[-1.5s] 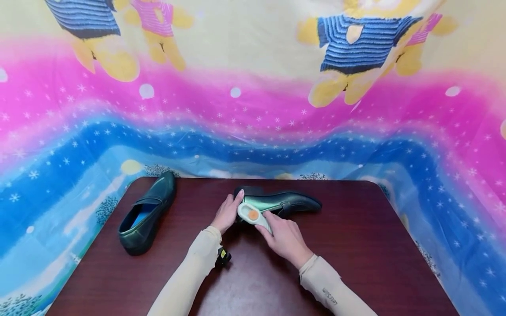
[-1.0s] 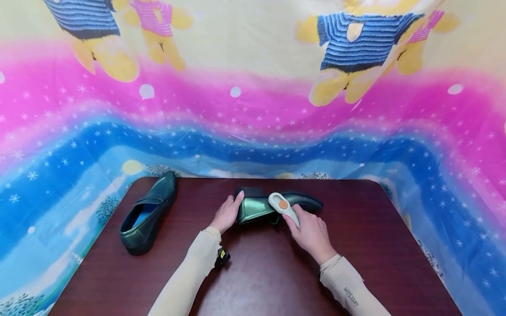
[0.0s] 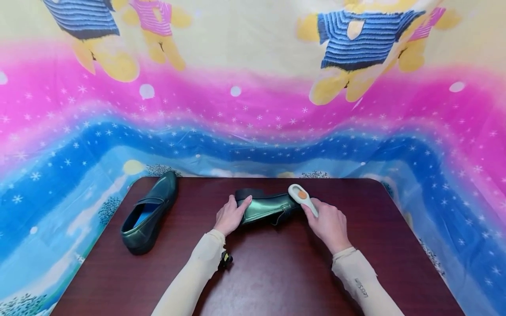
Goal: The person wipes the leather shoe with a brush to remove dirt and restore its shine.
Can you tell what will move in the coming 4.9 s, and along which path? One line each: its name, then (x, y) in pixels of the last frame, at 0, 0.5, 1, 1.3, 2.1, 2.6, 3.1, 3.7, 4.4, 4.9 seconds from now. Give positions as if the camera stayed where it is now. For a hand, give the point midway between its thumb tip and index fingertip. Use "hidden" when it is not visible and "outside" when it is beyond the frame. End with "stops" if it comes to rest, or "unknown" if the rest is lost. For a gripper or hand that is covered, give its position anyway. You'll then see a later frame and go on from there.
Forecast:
white shoe brush: (305, 199) (299, 199) (295, 198) (321, 199) (297, 187) (284, 191) (319, 195) (282, 195) (325, 199) (293, 190)
right hand: (309, 204) (301, 204) (298, 201) (323, 203) (300, 192) (290, 196) (321, 198) (289, 200) (328, 206) (299, 195)

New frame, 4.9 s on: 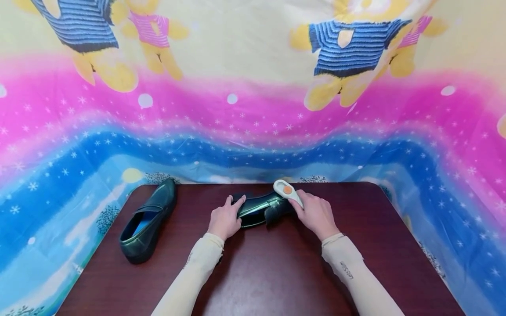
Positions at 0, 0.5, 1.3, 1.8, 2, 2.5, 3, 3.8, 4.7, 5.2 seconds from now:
white shoe brush: (291, 194) (331, 203) (296, 195) (328, 203) (326, 196) (303, 190) (325, 197) (294, 193) (301, 190) (306, 187)
right hand: (297, 199) (334, 208) (302, 202) (333, 209) (328, 203) (307, 196) (328, 203) (299, 199) (305, 196) (310, 191)

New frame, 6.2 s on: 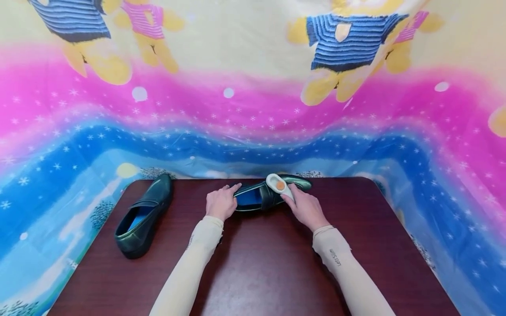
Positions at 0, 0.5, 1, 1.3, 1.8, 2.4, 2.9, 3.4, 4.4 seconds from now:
dark green leather loafer: (267, 196) (270, 191) (268, 192) (269, 190) (269, 192) (269, 201) (269, 197) (266, 207) (269, 198)
white shoe brush: (284, 189) (326, 190) (291, 194) (309, 191) (329, 187) (293, 187) (253, 198) (274, 189) (246, 196)
left hand: (240, 191) (240, 189) (240, 189) (241, 189) (240, 190) (241, 202) (242, 205) (241, 207) (234, 205)
right hand: (288, 193) (328, 196) (297, 200) (314, 197) (334, 193) (297, 191) (260, 203) (279, 195) (250, 200)

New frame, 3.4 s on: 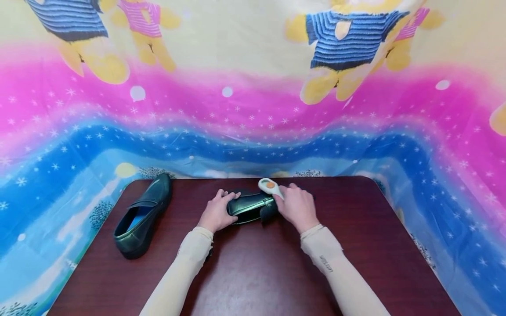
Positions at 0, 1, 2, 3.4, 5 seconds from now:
white shoe brush: (274, 189) (245, 196) (323, 177) (350, 193) hidden
right hand: (278, 194) (250, 200) (329, 180) (357, 199) unknown

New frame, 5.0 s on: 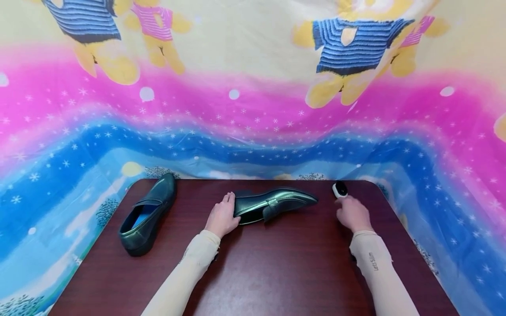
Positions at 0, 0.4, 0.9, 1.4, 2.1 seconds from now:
dark green leather loafer: (271, 205) (270, 203) (247, 211) (237, 210) (187, 211)
left hand: (239, 205) (238, 204) (230, 212) (232, 235) (184, 236)

